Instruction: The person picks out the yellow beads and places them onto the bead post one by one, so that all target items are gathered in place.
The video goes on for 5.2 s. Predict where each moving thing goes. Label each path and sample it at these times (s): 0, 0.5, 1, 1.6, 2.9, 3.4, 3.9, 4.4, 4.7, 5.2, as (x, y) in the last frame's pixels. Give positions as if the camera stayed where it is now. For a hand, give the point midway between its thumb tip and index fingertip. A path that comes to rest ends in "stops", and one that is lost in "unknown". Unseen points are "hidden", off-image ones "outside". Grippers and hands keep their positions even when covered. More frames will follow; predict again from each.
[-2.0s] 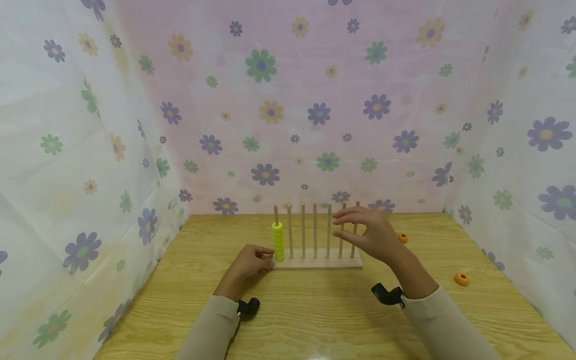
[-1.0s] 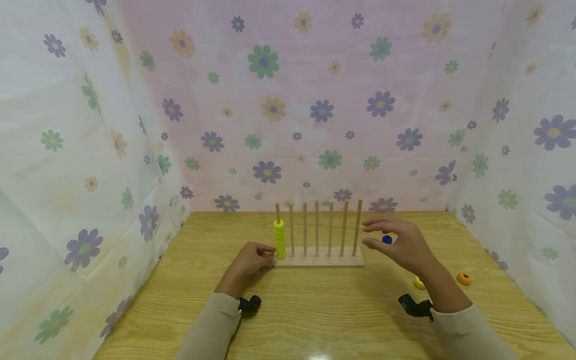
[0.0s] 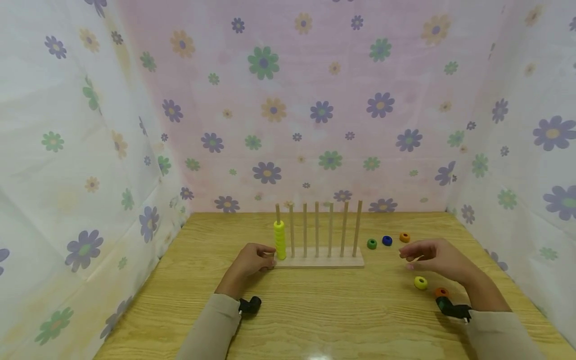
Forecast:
yellow bead: (420, 283) (420, 283) (420, 283) (420, 282) (410, 268) (402, 256) (390, 246) (379, 232) (372, 226) (361, 218)
right hand: (410, 259) (419, 271) (419, 276) (423, 283) (414, 268) (405, 256) (394, 246) (383, 234) (377, 230) (366, 221)

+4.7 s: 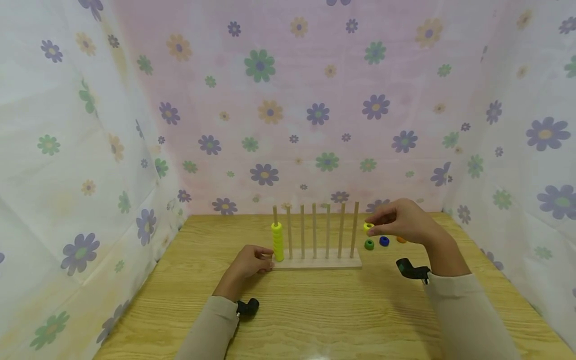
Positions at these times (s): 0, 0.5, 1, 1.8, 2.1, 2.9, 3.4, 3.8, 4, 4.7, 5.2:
yellow bead: (368, 227) (357, 219) (345, 211) (327, 207) (321, 205) (302, 203) (291, 201) (282, 200) (278, 199) stops
right hand: (373, 230) (363, 221) (351, 213) (333, 209) (327, 207) (308, 205) (297, 203) (287, 201) (284, 201) stops

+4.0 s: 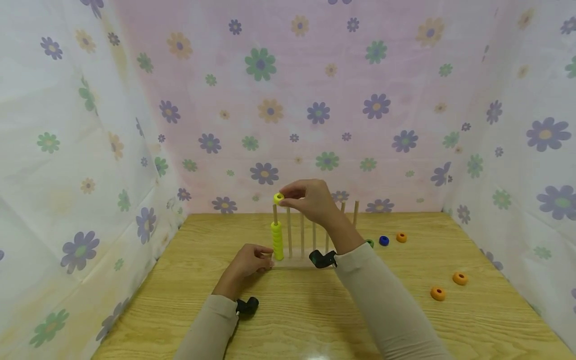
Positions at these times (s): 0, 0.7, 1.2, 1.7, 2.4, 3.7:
yellow bead: (278, 198) (275, 201) (275, 201) (274, 204) (274, 208) (275, 220)

